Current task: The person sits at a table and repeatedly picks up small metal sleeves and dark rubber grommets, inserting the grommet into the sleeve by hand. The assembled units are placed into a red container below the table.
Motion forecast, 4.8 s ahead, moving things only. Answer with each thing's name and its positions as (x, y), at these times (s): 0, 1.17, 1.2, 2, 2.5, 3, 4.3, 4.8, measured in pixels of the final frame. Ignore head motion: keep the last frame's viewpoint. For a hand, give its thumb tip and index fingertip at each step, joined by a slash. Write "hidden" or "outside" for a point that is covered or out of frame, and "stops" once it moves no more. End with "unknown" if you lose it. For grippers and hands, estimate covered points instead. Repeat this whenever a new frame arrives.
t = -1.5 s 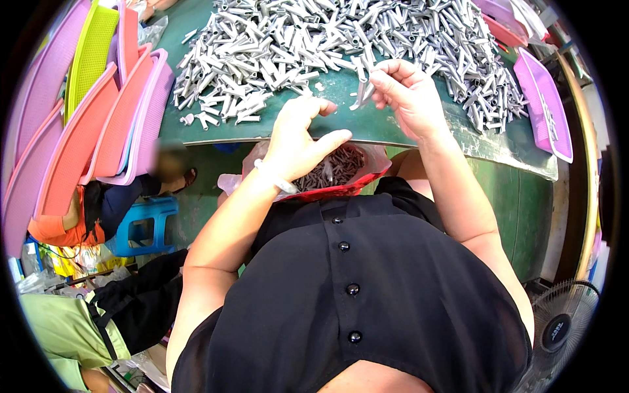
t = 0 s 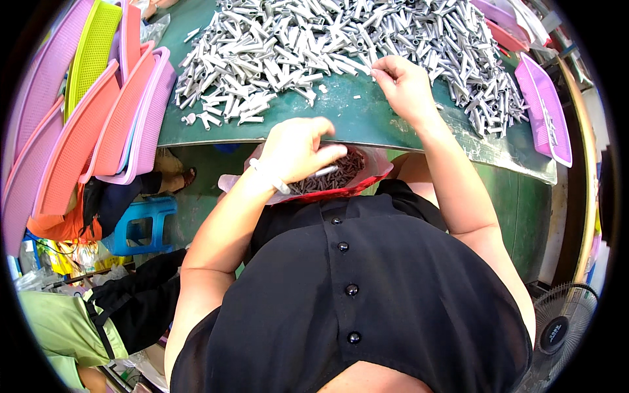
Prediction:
grey Y-shaped metal sleeve: hidden (372, 60) (373, 61) (342, 94) (338, 96) (334, 100) (364, 118) (375, 112)
left hand: (334, 148)/(331, 130) (328, 166)/(327, 158) (330, 161)/(328, 153) (338, 101)/(340, 103) (336, 114)/(336, 106) (328, 111)/(333, 108) (361, 122)/(365, 125) (373, 125)/(381, 116)
right hand: (371, 74)/(373, 69) (371, 78)/(382, 70) (372, 77)/(382, 69) (360, 83)/(357, 63) (369, 70)/(373, 61) (378, 73)/(380, 65) unknown

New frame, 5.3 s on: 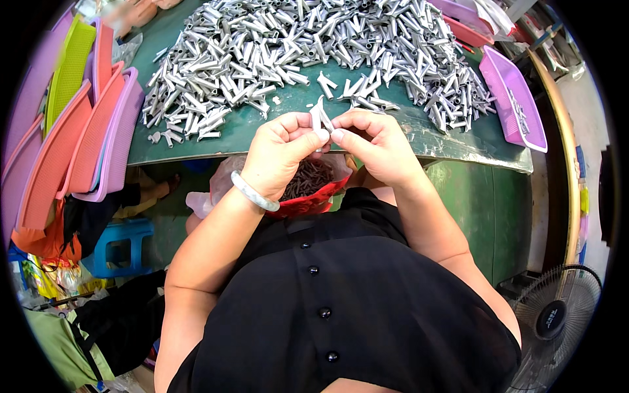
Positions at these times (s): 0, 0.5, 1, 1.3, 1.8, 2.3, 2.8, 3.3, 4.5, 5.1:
grey Y-shaped metal sleeve: (320, 118) (323, 121) (392, 85) (462, 37) (450, 16) hidden hidden hidden hidden hidden
grey Y-shaped metal sleeve: (326, 84) (326, 84) (326, 84) (326, 84) (326, 84) (326, 84) (326, 84) (321, 85) (311, 108) (295, 107)
left hand: (322, 132)/(326, 123) (320, 127)/(330, 130) (314, 137)/(317, 129) (289, 138)/(294, 132) (283, 144)/(286, 137) (288, 147)/(291, 139) (295, 144)/(300, 135) (305, 128)/(305, 115) (305, 123)/(305, 106) (286, 113)/(297, 110)
right hand: (336, 135)/(328, 132) (339, 129)/(329, 132) (401, 85)/(397, 92) (464, 30)/(464, 36) (452, 13)/(450, 17) outside/(444, 3) (351, 73)/(356, 65) (330, 93)/(337, 86) (346, 101)/(346, 88) (348, 86)/(350, 78)

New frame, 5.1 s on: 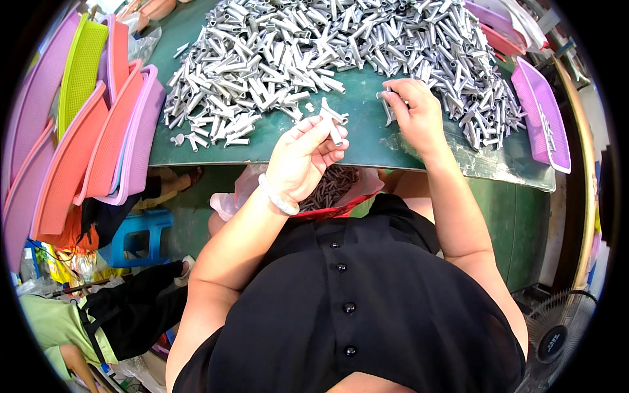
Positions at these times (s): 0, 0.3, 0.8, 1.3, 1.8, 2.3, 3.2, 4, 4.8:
grey Y-shaped metal sleeve: (332, 120) (327, 128) (320, 160) (303, 149) (314, 172) hidden hidden hidden hidden
grey Y-shaped metal sleeve: (386, 106) (384, 102) (374, 109) (365, 112) (363, 114) (346, 130) (330, 153) hidden hidden
grey Y-shaped metal sleeve: hidden hidden hidden hidden hidden hidden hidden (364, 118) (347, 128)
grey Y-shaped metal sleeve: hidden hidden hidden hidden hidden hidden hidden (386, 133) (374, 115)
left hand: (321, 124)/(333, 120) (319, 129)/(334, 114) (316, 167)/(327, 143) (296, 151)/(315, 135) (305, 173)/(317, 153) (336, 143)/(337, 129) (317, 152)/(325, 141) (364, 137)/(363, 96) (368, 150)/(361, 132)
right hand: (385, 96)/(387, 88) (384, 97)/(385, 88) (381, 98)/(370, 92) (375, 104)/(363, 94) (371, 111)/(359, 96) (358, 134)/(345, 102) (394, 121)/(393, 108) (382, 111)/(377, 104) (377, 88)/(377, 78)

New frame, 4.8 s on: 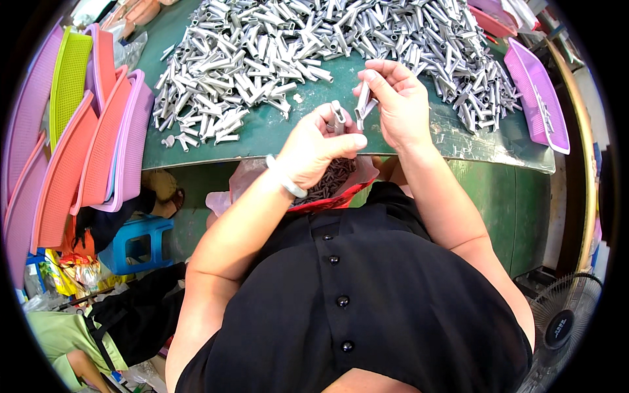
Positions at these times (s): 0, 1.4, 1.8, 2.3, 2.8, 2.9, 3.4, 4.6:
grey Y-shaped metal sleeve: (337, 116) (324, 134) (330, 133) (323, 136) (315, 194) hidden hidden hidden
grey Y-shaped metal sleeve: (364, 101) (346, 122) (352, 121) (348, 127) hidden hidden hidden hidden
grey Y-shaped metal sleeve: hidden hidden hidden hidden (375, 93) (373, 95) (356, 106) (331, 122)
left hand: (360, 138)/(352, 119) (349, 136)/(356, 108) (351, 134)/(359, 110) (347, 135)/(359, 115) (303, 194)/(311, 182) (304, 194)/(307, 179) (351, 132)/(347, 100) (312, 111)/(327, 112)
right hand: (365, 73)/(364, 64) (355, 123)/(349, 92) (355, 124)/(349, 89) (356, 126)/(350, 90) (401, 95)/(379, 76) (394, 97)/(373, 80) (376, 114)/(363, 93) (397, 103)/(394, 100)

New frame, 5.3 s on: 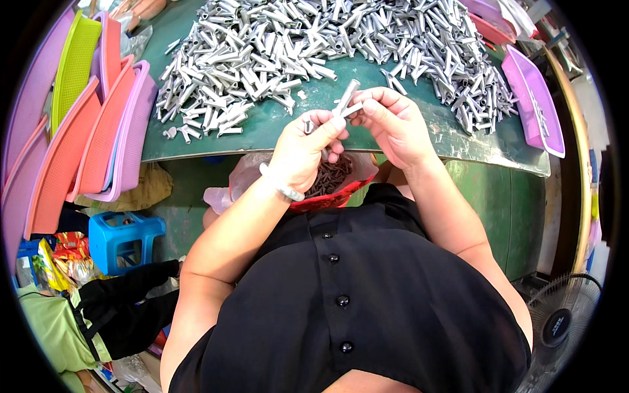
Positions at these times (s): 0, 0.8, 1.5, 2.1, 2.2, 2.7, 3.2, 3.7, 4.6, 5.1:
grey Y-shaped metal sleeve: (309, 126) (316, 153) hidden hidden hidden hidden hidden hidden hidden hidden
grey Y-shaped metal sleeve: (346, 104) (330, 137) hidden hidden hidden hidden hidden hidden hidden hidden
grey Y-shaped metal sleeve: (393, 80) (392, 82) (370, 83) (336, 125) (336, 125) (319, 119) (321, 116) (325, 130) (305, 115) (319, 132)
grey Y-shaped metal sleeve: hidden hidden hidden hidden hidden (403, 72) (372, 85) (355, 117) (334, 114) hidden
grey Y-shaped metal sleeve: hidden hidden hidden hidden hidden hidden hidden hidden (376, 74) (341, 119)
left hand: (337, 120)/(336, 121) (330, 141)/(324, 134) (326, 170)/(321, 141) (340, 129)/(347, 110) (339, 129)/(346, 110) (331, 126)/(334, 121) (350, 115)/(344, 99) (353, 125)/(356, 107) (335, 109)/(334, 95) (349, 126)/(344, 111)
right hand: (366, 104)/(355, 99) (390, 92)/(399, 74) (375, 96)/(376, 83) (398, 82)/(393, 78) (398, 82)/(395, 78) (396, 85)/(412, 86) (389, 96)/(381, 104) (390, 76)/(406, 75) (386, 90)/(384, 88) (406, 70)/(417, 56)

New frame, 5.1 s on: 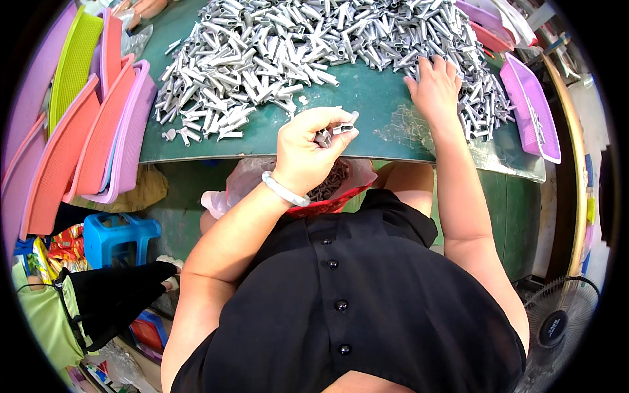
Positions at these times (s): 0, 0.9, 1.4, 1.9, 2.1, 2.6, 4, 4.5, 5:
grey Y-shaped metal sleeve: hidden hidden (356, 117) (354, 136) (350, 134) (311, 119) (311, 183) hidden hidden
grey Y-shaped metal sleeve: hidden hidden hidden hidden hidden (390, 68) (327, 163) hidden hidden
grey Y-shaped metal sleeve: hidden hidden hidden hidden hidden hidden (337, 106) (327, 125) (335, 140)
grey Y-shaped metal sleeve: hidden hidden hidden hidden hidden hidden (349, 97) (351, 121) (351, 117)
left hand: (351, 133)/(347, 118) (306, 193)/(303, 171) (354, 136)/(350, 102) (345, 140)/(349, 121) (341, 139)/(344, 122) (330, 121)/(327, 110) (318, 169)/(318, 160) (314, 121)/(327, 121) (341, 140)/(331, 135)
right hand: (407, 78)/(418, 64) (410, 69)/(418, 64) (369, 117)/(364, 113) (381, 63)/(389, 45) (385, 63)/(388, 43) (395, 77)/(388, 60) (362, 110)/(357, 91) (354, 135)/(351, 107) (355, 124)/(351, 107)

